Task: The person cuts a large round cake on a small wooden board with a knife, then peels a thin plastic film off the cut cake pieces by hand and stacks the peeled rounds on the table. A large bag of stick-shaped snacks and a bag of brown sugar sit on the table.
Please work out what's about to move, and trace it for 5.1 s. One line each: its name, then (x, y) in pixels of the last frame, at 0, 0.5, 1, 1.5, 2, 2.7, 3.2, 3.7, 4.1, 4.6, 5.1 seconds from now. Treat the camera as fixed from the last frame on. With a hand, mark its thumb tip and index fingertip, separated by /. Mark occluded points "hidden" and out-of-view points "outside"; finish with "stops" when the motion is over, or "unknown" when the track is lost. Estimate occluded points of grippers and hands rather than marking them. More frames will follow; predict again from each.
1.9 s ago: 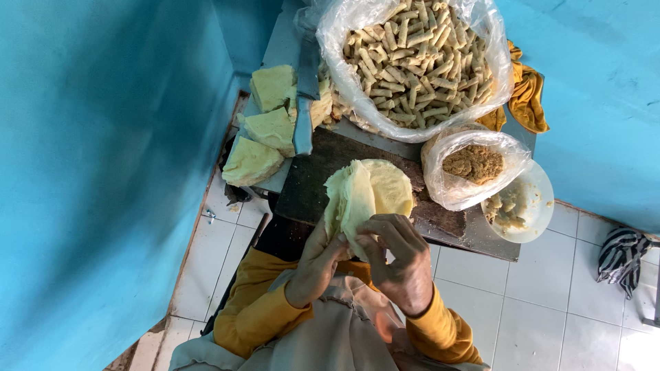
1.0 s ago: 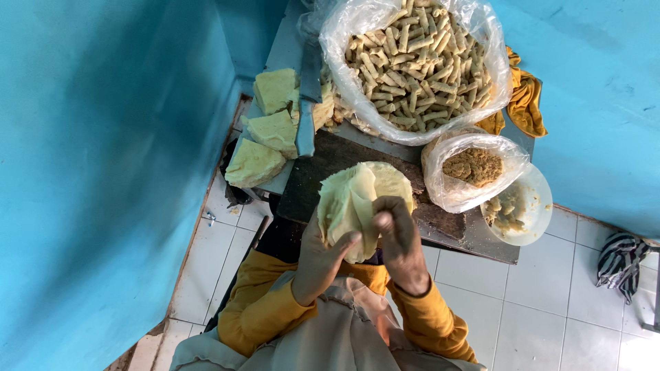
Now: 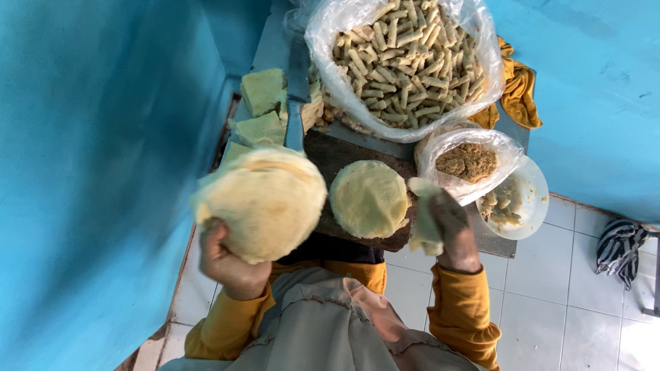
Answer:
thick stack of round pale wrappers: (262, 204) (261, 203) (277, 203) (303, 215) (278, 204) (317, 208) (340, 202) (335, 213) (346, 223) (349, 224) (352, 226)
thin round pale wrapper: (425, 214) (363, 199) (372, 199) (392, 194) (382, 193) stops
left hand: (219, 227)/(223, 197) (213, 224)/(218, 193) (233, 220)/(238, 203) (259, 217)/(269, 199) (231, 214)/(239, 192) (279, 208)/(296, 188) (306, 223)/(324, 200) (287, 200)/(321, 189) (290, 205)/(333, 198) (345, 243)/(347, 211) (337, 229)/(344, 211)
right hand: (439, 202)/(419, 189) (395, 193)/(388, 189) (399, 186)/(398, 181) (372, 199)/(374, 173) (360, 231)/(358, 223) (375, 211)/(376, 185) (384, 213)/(387, 186) (371, 248)/(371, 230) (366, 254)/(368, 242) (382, 214)/(378, 213) (406, 189)/(407, 188)

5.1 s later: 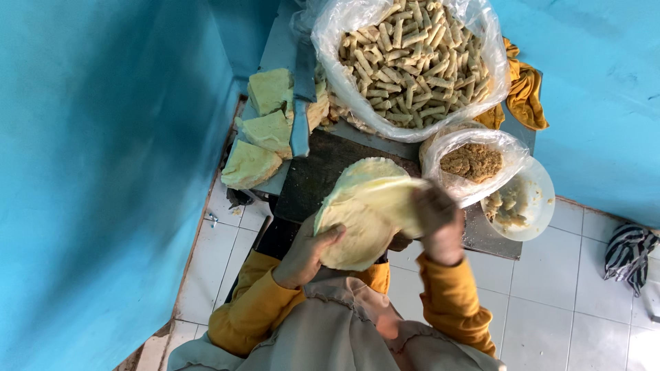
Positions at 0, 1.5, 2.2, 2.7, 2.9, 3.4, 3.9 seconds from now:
thick stack of round pale wrappers: (356, 225) (397, 198) (296, 174) (299, 183) stops
thin round pale wrapper: hidden (337, 211) (302, 211) (347, 208) (357, 211) (357, 215) (369, 212)
left hand: (341, 228)/(348, 211) (335, 215)/(338, 209) (273, 202)/(279, 180) (348, 200)/(355, 178) (347, 194)/(347, 194) (344, 187)/(341, 203) (369, 232)/(362, 209)
right hand: (410, 189)/(411, 188) (440, 194)/(428, 170) (321, 188)/(323, 167) (336, 229)/(356, 181) (379, 205)/(376, 202) (383, 219)/(380, 204) (390, 214)/(388, 195)

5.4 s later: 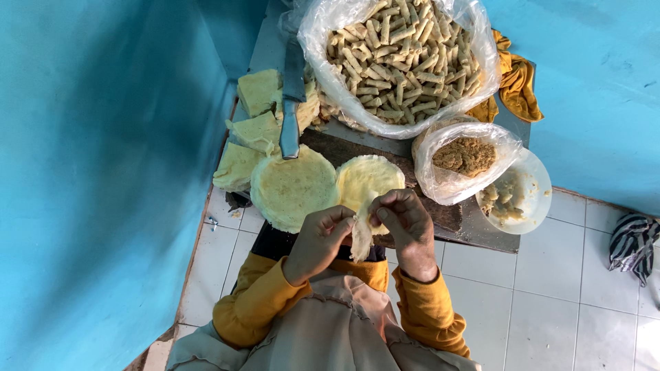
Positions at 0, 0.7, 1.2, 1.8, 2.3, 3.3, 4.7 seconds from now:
thin round pale wrapper: (362, 229) (366, 227) (368, 210) (371, 193) stops
thin layer of pale round wrappers: hidden hidden hidden hidden hidden (302, 187) (294, 216)
left hand: (352, 222)/(358, 227) (345, 210)/(351, 201) (346, 195)/(350, 191) (340, 215)/(347, 208) (330, 226)/(345, 206) (298, 215)/(282, 186) (291, 229)/(282, 204)
right hand: (381, 210)/(384, 199) (389, 206)/(386, 194) (394, 210)/(391, 191) (397, 219)/(394, 216) (389, 213)/(382, 206) (307, 216)/(302, 208) (315, 204)/(306, 197)

